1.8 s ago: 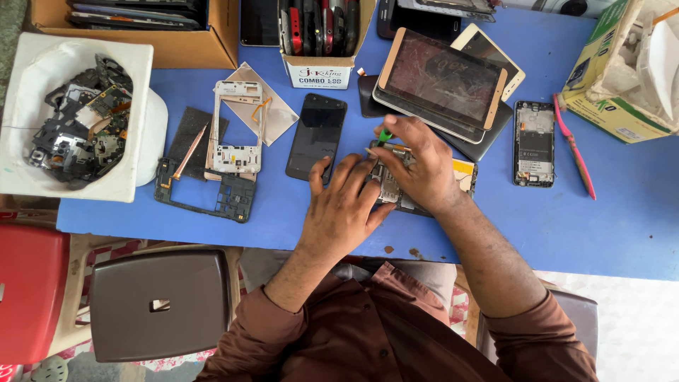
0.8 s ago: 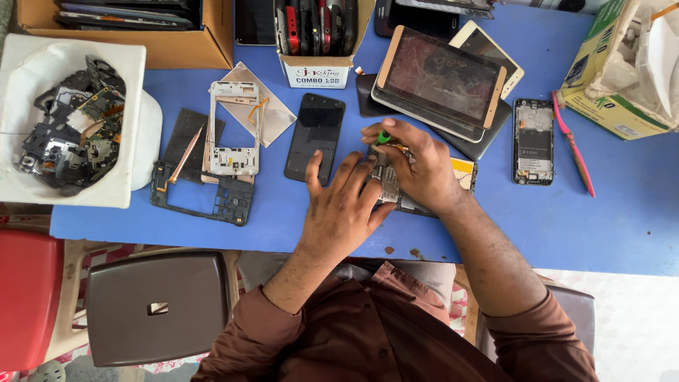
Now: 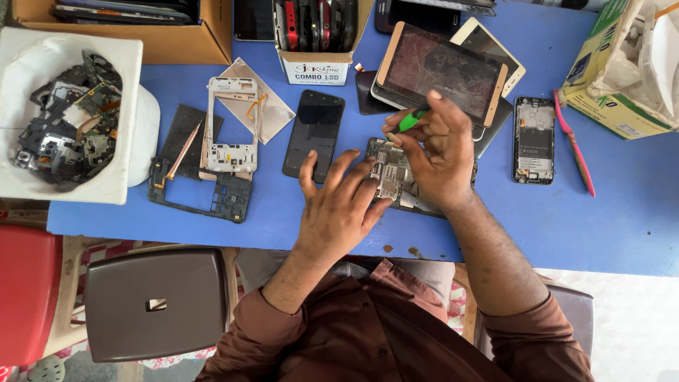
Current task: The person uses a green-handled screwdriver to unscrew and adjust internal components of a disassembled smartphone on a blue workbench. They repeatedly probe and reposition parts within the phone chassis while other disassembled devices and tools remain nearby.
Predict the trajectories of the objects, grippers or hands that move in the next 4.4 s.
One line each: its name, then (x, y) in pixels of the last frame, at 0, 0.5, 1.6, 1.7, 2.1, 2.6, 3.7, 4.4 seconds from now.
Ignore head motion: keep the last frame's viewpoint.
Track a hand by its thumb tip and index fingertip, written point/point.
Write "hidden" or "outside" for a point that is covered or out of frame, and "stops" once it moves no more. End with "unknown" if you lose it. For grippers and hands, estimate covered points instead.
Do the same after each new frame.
green-handled screwdriver: (406, 124) (393, 130) (391, 126) (391, 126) (392, 127) (443, 125) (447, 166) (453, 170)
left hand: (389, 202)/(371, 188) (363, 177)/(347, 167) (308, 200)/(300, 197) (310, 202)/(301, 196) (302, 200)/(298, 188) (296, 193)/(289, 187) (359, 191)/(359, 184) (368, 193)/(363, 187)
right hand: (397, 134)/(431, 93) (385, 143)/(423, 91) (382, 137)/(421, 89) (383, 137)/(421, 89) (385, 137)/(425, 91) (433, 128)/(488, 97) (438, 171)/(487, 144) (444, 177)/(492, 154)

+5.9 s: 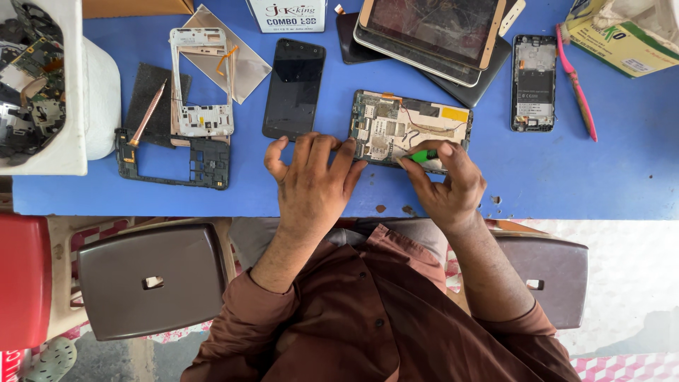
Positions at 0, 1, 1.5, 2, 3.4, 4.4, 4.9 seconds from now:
green-handled screwdriver: (418, 157) (413, 152) (410, 159) (408, 158) (428, 150) (453, 135) (443, 124)
left hand: (363, 162)/(351, 146) (361, 164)/(348, 149) (363, 166)/(348, 148) (364, 168)/(349, 145) (395, 173)/(384, 159) (389, 169)/(381, 169) (290, 166)/(284, 165)
right hand: (402, 158)/(446, 146) (408, 159)/(430, 136) (410, 161)/(428, 143) (397, 171)/(424, 144) (415, 156)/(463, 130) (440, 139)/(500, 115) (427, 125)/(486, 102)

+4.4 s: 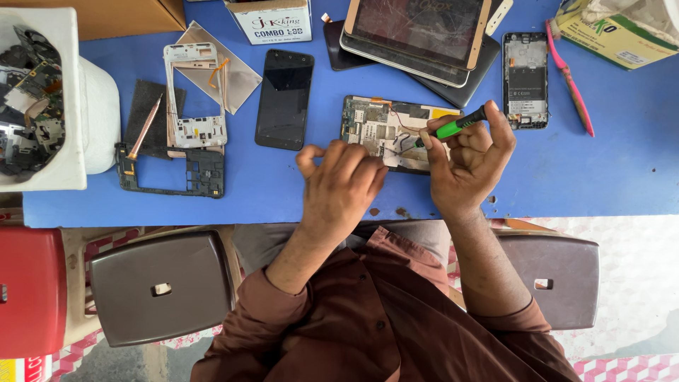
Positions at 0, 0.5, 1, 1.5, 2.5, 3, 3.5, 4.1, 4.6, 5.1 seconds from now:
green-handled screwdriver: (443, 133) (433, 122) (434, 122) (494, 136) (445, 120) (443, 115) (429, 146) (393, 186) (390, 186) (387, 190)
left hand: (383, 169)/(374, 169) (283, 170)/(277, 170) (276, 169)/(271, 165) (316, 173)/(298, 151) (380, 161)/(356, 115) (380, 160)/(363, 124) (379, 159)/(359, 120) (372, 151)/(354, 114) stops
right hand: (431, 136)/(489, 110) (418, 123)/(474, 97) (421, 124)/(476, 97) (477, 131)/(555, 131) (446, 122)/(487, 112) (442, 116)/(481, 102) (426, 145)/(462, 128) (383, 197)/(384, 190) (381, 203)/(375, 189) (377, 209)/(373, 197)

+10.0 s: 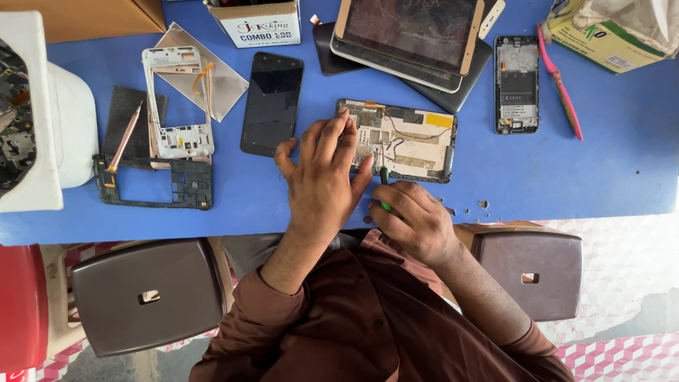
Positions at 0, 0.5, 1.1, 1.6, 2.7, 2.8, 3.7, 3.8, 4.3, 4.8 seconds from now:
green-handled screwdriver: (385, 197) (385, 198) (382, 197) (410, 187) (445, 151) (444, 151) (444, 152) (444, 153) (443, 149) (445, 146)
left hand: (368, 158)/(350, 125) (369, 157)/(349, 123) (371, 158)/(349, 125) (369, 159)/(348, 123) (382, 147)/(378, 144) (383, 147)/(379, 145) (380, 147)/(378, 144) (377, 145)/(375, 144) (385, 140)/(381, 139) (379, 133)/(379, 125)
right hand: (377, 214)/(376, 209) (375, 213)/(375, 208) (371, 214)/(373, 211) (400, 194)/(403, 195) (453, 151)/(453, 148) (453, 151)/(453, 148) (454, 151)/(453, 146) (454, 151)/(452, 145) (455, 146)/(451, 142) (457, 145)/(453, 140)

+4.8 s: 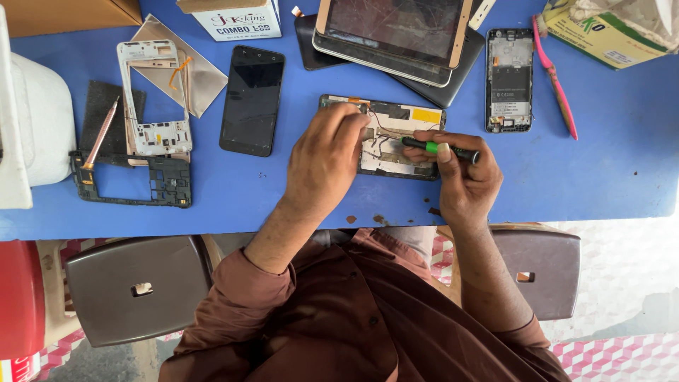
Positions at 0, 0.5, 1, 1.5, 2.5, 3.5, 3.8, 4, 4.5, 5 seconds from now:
green-handled screwdriver: (431, 146) (431, 147) (430, 149) (430, 148) (428, 150) (427, 153) (426, 151) (426, 152) (426, 142) (408, 99)
left hand: (363, 132)/(362, 123) (360, 139)/(357, 140) (363, 135)/(360, 135) (363, 136)/(360, 133) (364, 136)/(362, 136) (366, 128)/(359, 133) (373, 143)/(362, 128) (369, 143)/(361, 138) (350, 136)/(355, 127) (353, 152)/(344, 121)
right hand: (443, 145)/(439, 139) (443, 145)/(439, 138) (443, 147)/(439, 143) (444, 146)/(440, 140) (440, 148)/(437, 144) (439, 148)/(437, 146) (441, 149)/(438, 145) (440, 148)/(438, 144) (440, 142)/(453, 124) (423, 88)/(432, 56)

